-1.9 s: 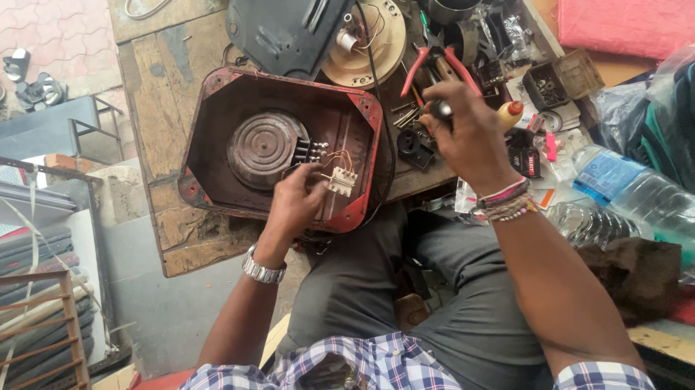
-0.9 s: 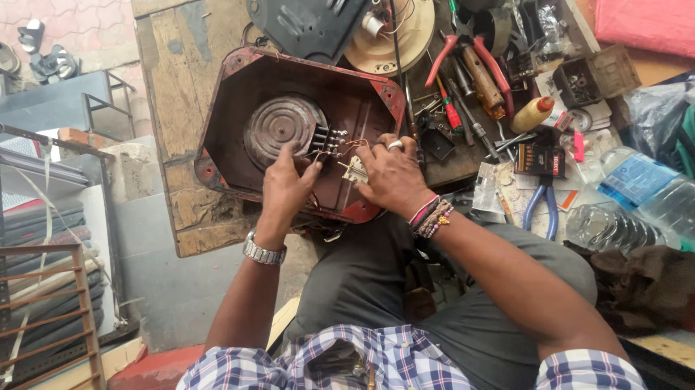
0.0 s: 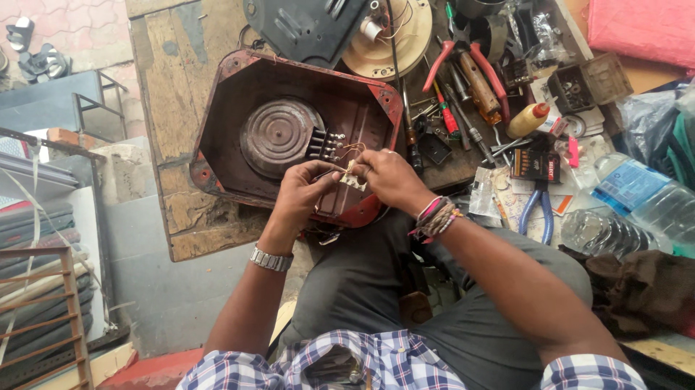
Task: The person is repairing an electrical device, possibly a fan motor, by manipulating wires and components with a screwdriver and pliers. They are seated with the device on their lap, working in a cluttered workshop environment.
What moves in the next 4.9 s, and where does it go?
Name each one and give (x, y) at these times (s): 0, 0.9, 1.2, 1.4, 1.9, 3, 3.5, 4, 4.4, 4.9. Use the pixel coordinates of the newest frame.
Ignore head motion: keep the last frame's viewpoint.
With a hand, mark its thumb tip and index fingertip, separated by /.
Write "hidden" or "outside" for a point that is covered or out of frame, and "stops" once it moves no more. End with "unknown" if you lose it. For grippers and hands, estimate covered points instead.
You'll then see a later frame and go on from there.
right hand: (355, 167)/(357, 169) (356, 176)/(359, 167) (357, 176)/(355, 172) (350, 179)/(357, 174) (356, 173)/(357, 166) (357, 172)/(354, 165) (353, 172)/(358, 174) (348, 170)/(340, 157) (356, 168)/(349, 161) (360, 160)/(365, 154)

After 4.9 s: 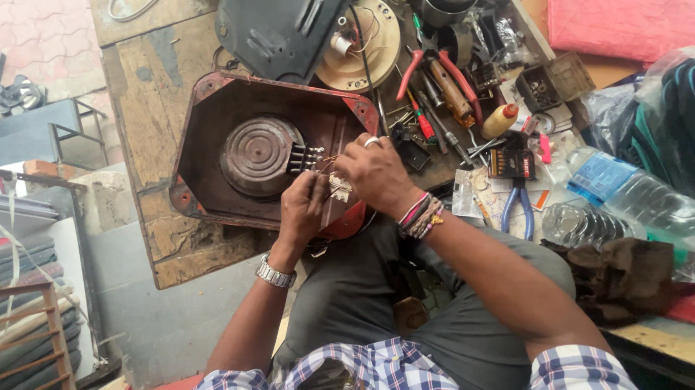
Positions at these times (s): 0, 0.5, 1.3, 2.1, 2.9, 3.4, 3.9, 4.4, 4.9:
red-handled pliers: (430, 63) (430, 63) (427, 58) (425, 183) (356, 222) (355, 217) (360, 215) (359, 222) (359, 216)
left hand: (326, 176)/(324, 185) (299, 172)/(308, 182) (299, 171)/(305, 179) (300, 174)/(303, 182) (293, 175)/(296, 183) (297, 173)/(299, 180) (307, 176)/(303, 180) (314, 185)/(306, 188) (320, 187)/(313, 190)
right hand: (337, 171)/(341, 164) (454, 91)/(455, 81) (447, 68)/(466, 57) (443, 216)/(435, 205) (362, 258)/(350, 237) (365, 246)/(361, 226) (369, 253)/(364, 239) stops

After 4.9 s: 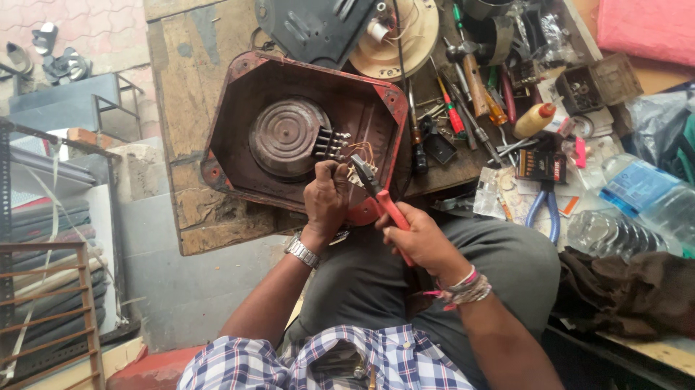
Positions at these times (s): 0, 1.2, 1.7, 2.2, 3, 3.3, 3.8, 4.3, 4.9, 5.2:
red-handled pliers: (381, 196) (462, 69) stops
white switch block with wires: (362, 174) (362, 174) (361, 174) (362, 168) (358, 165) (353, 159) stops
left hand: (345, 165)/(338, 168) (337, 160)/(333, 165) (330, 159)/(328, 166) (340, 172)/(334, 168) (337, 168)/(339, 172) (334, 169)/(335, 173) (343, 172)/(337, 180) stops
right hand: (386, 232)/(381, 224) (405, 135)/(407, 113) (360, 187)/(364, 151) (356, 182)/(372, 155) (352, 177)/(372, 163) (356, 178)/(369, 160) (356, 179)/(368, 160) (356, 180)/(367, 162) stops

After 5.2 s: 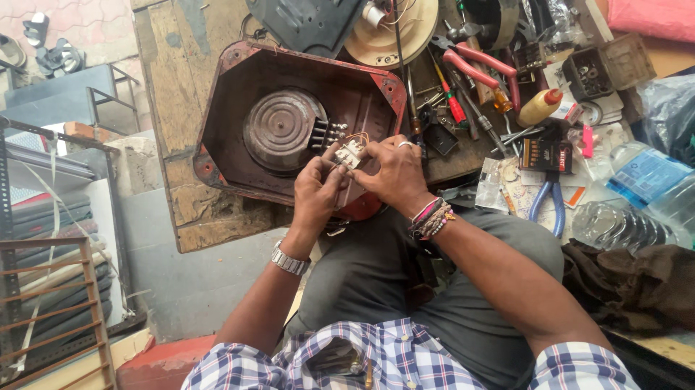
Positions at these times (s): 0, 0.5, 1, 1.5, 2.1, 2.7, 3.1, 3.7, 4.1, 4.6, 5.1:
left hand: (344, 165)/(340, 173) (345, 166)/(339, 174) (338, 163)/(332, 161) (338, 167)/(332, 164) (336, 166)/(329, 163) (337, 167)/(331, 166) (336, 164)/(330, 163) (336, 163)/(331, 161) (337, 165)/(334, 161) stops

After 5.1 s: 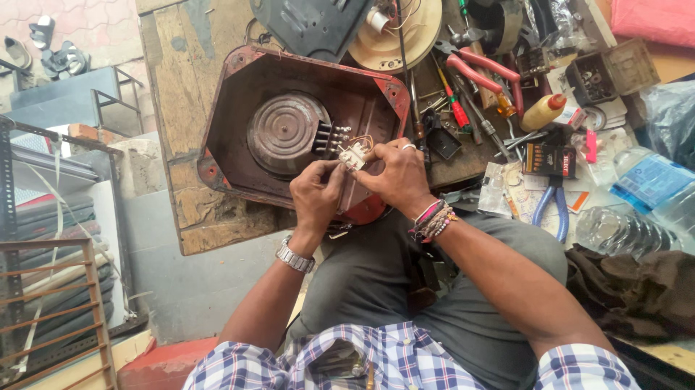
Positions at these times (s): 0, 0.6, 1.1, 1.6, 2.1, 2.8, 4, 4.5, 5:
black-handled screwdriver: (418, 122) (418, 122) (418, 122) (418, 122) (418, 122) (418, 122) (444, 108) (438, 117) (416, 141)
left hand: (341, 163)/(339, 160) (342, 166)/(340, 163) (335, 160)/(337, 168) (340, 168)/(335, 173) (344, 170)/(339, 173) (340, 167)/(336, 168) (339, 169)/(339, 172) (342, 172)/(342, 174) (342, 174)/(340, 177)
right hand: (355, 174)/(369, 162) (357, 178)/(369, 164) (357, 178)/(370, 164) (359, 180)/(363, 161) (361, 176)/(360, 162) (389, 156)/(374, 141) (443, 111)/(462, 94) (426, 127)/(447, 89) (428, 135)/(473, 95)

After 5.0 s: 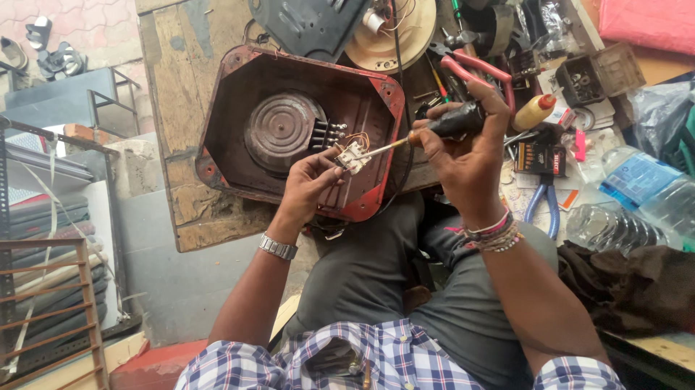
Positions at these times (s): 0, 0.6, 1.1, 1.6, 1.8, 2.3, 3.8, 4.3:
black-handled screwdriver: (416, 136) (411, 132) (405, 132) (401, 132) (403, 127) (399, 126) (400, 138) (400, 135)
right hand: (425, 132)/(470, 92) (416, 119)/(461, 84) (415, 119)/(457, 86) (410, 130)/(447, 75) (413, 122)/(447, 63) (405, 125)/(444, 63) (405, 141)/(435, 83) (407, 134)/(437, 83)

